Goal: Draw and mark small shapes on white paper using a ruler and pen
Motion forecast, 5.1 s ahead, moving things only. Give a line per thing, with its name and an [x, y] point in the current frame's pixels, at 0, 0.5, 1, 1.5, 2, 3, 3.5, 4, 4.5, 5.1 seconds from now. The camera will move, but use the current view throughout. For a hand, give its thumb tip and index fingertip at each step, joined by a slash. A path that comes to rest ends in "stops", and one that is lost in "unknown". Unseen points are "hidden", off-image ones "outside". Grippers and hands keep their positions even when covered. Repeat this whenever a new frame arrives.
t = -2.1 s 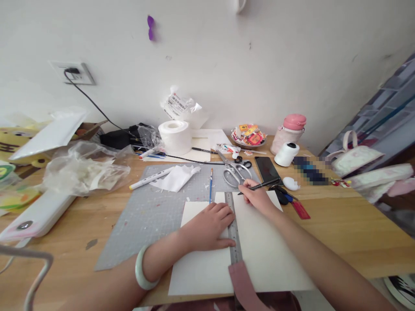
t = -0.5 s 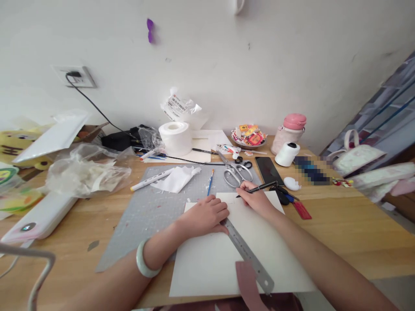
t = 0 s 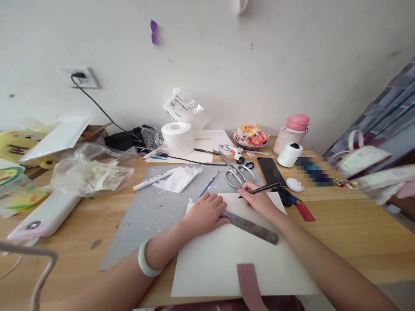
steel ruler: [239, 222] [236, 212] [235, 214] [231, 211] stops
black pen: [260, 190] [273, 189] [266, 191] [263, 192] [264, 192] [260, 191] [257, 192] stops
left hand: [231, 221]/[221, 213] [226, 212]/[221, 209] [223, 221]/[233, 215] [221, 215]/[220, 213] [223, 213]/[220, 213] [223, 212]/[222, 212] stops
right hand: [239, 190]/[246, 196] [246, 184]/[252, 191] [242, 190]/[248, 194] [241, 190]/[247, 195] [241, 188]/[247, 194] [240, 192]/[246, 196] [239, 196]/[245, 198] stops

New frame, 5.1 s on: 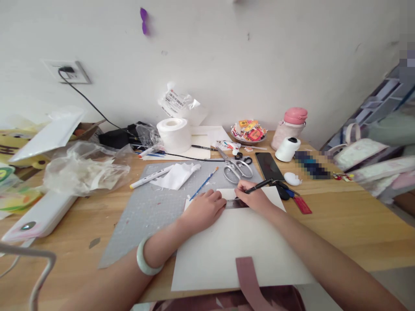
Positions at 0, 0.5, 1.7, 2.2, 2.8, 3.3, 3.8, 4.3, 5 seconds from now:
steel ruler: [230, 204] [230, 204] [231, 204] [230, 204] [230, 204] [234, 215] [235, 215] [232, 204] [232, 205]
black pen: [254, 188] [254, 188] [256, 183] [256, 183] [256, 183] [261, 180] stops
right hand: [237, 192]/[241, 195] [236, 193]/[240, 196] [243, 192]/[247, 193] [244, 193]/[248, 194] [244, 190]/[248, 192] [243, 183]/[248, 188] stops

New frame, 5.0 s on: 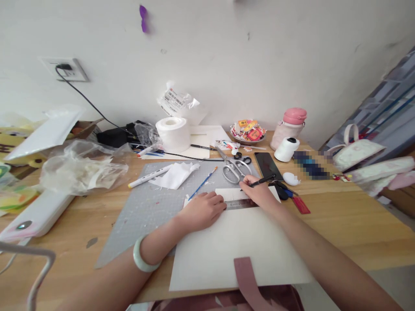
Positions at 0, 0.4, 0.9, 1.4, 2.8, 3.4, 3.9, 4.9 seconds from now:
steel ruler: [231, 205] [231, 203] [232, 203] [231, 203] [232, 203] [232, 203] [232, 203] [234, 214]
left hand: [222, 210]/[224, 210] [220, 209]/[223, 208] [220, 211]/[227, 209] [220, 212]/[229, 209] [220, 212]/[228, 210] [220, 212]/[229, 210] [220, 212]/[229, 210] [225, 221]/[230, 224]

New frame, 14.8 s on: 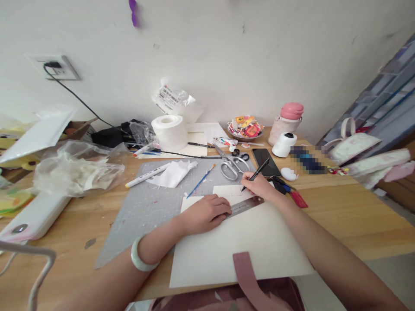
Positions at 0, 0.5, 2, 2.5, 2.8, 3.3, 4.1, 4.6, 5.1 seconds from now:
black pen: [256, 174] [256, 174] [253, 185] [251, 187] [251, 188] [252, 187] [251, 188] [251, 188] [248, 192]
right hand: [243, 183]/[246, 184] [242, 183]/[245, 185] [233, 186]/[237, 191] [231, 189]/[235, 193] [231, 190]/[234, 194] [232, 189]/[235, 193] [230, 190]/[233, 195] [231, 190]/[234, 194] [228, 190]/[230, 188]

